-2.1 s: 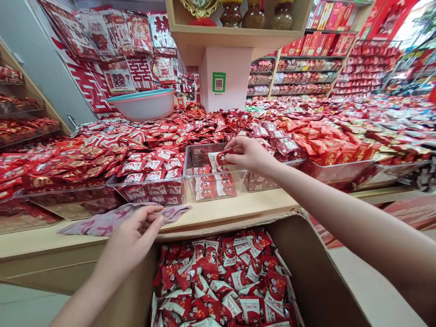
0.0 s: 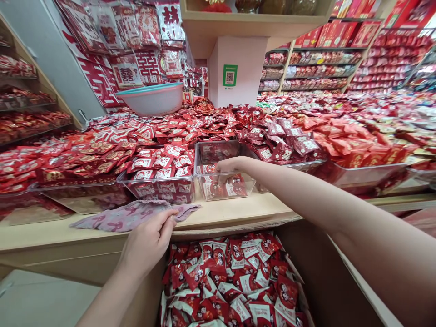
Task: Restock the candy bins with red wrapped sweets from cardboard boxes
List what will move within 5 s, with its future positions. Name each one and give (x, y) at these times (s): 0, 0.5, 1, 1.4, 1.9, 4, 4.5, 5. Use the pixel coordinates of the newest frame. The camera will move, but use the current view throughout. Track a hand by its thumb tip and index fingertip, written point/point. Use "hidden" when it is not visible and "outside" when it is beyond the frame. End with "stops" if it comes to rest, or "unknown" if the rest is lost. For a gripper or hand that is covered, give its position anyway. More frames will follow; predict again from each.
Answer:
red and white wrapped sweet: hidden (221, 229) (227, 243) (222, 168) hidden hidden (229, 168) (229, 168)
left hand: (172, 219)/(175, 212) (218, 229)/(204, 202) (207, 248)/(206, 216) (174, 217)/(171, 205) (175, 220)/(175, 213) (174, 223)/(176, 215) (175, 224)/(176, 216) (182, 236)/(189, 229)
right hand: (219, 189)/(217, 184) (230, 216)/(223, 215) (238, 229)/(234, 229) (223, 170)/(224, 168) (221, 193)/(223, 188) unknown

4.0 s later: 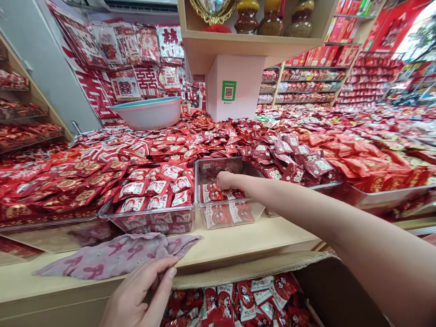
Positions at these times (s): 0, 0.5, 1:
left hand: (172, 276)/(174, 262) (173, 276)/(174, 263) (183, 302)/(192, 289)

